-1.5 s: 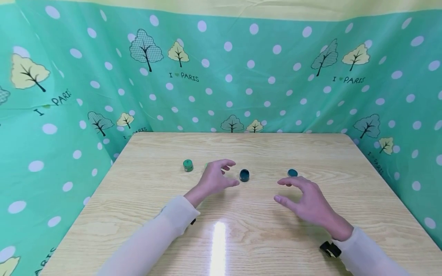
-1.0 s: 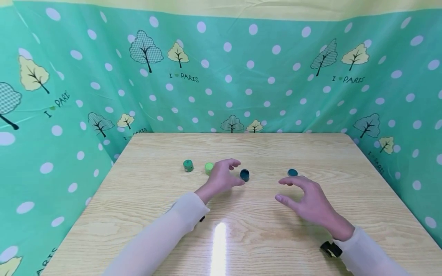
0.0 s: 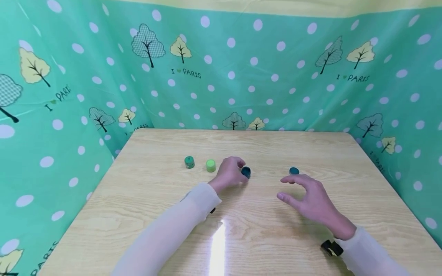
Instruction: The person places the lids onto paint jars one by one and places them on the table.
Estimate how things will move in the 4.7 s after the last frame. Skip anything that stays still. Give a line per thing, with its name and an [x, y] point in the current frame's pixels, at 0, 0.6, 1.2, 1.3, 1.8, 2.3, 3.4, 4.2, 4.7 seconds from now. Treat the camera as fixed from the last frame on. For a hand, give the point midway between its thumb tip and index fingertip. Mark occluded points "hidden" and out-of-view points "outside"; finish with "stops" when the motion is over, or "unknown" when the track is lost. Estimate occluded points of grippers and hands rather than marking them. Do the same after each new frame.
dark teal paint jar: [246, 172] [246, 172] [247, 174] [247, 174] [242, 173] [240, 176] [236, 182] [230, 185] [230, 185]
left hand: [244, 173] [245, 176] [246, 178] [247, 178] [243, 177] [240, 180] [235, 187] [229, 189] [229, 189]
right hand: [279, 190] [279, 190] [280, 190] [280, 189] [281, 186] [285, 183] [292, 175] [295, 171] [294, 172]

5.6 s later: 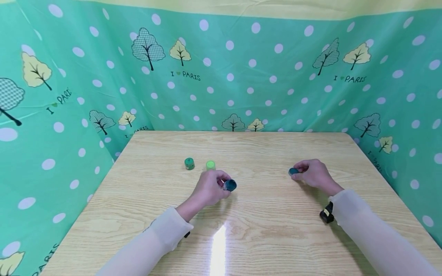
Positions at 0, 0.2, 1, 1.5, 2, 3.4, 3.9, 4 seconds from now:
dark teal jar lid: [294, 172] [294, 170] [290, 171] [284, 173] [279, 174] [262, 177] [258, 180] [258, 180]
right hand: [292, 173] [293, 172] [289, 173] [282, 174] [277, 176] [260, 180] [255, 182] [254, 182]

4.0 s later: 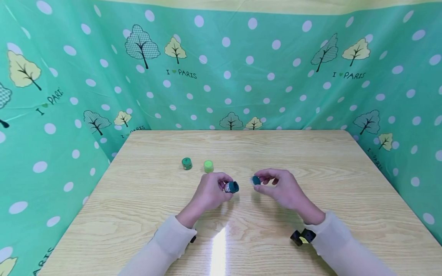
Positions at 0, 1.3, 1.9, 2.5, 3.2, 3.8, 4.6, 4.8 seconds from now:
dark teal jar lid: [256, 180] [246, 187] [244, 190] stops
left hand: [230, 191] [234, 195] [234, 195] [235, 196] stops
right hand: [252, 182] [243, 190] [242, 193] [240, 195] [240, 195] [242, 196] [243, 190] [242, 194]

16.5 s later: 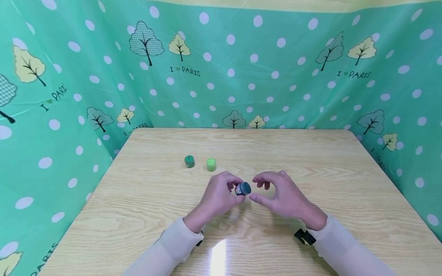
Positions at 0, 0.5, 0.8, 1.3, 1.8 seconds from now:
dark teal paint jar: [240, 189] [231, 185] [221, 181] [205, 176] [200, 178]
dark teal jar lid: [246, 188] [235, 183] [223, 179] [206, 174] [200, 175]
left hand: [242, 193] [232, 188] [220, 184] [204, 178] [198, 179]
right hand: [249, 191] [255, 190] [259, 190] stops

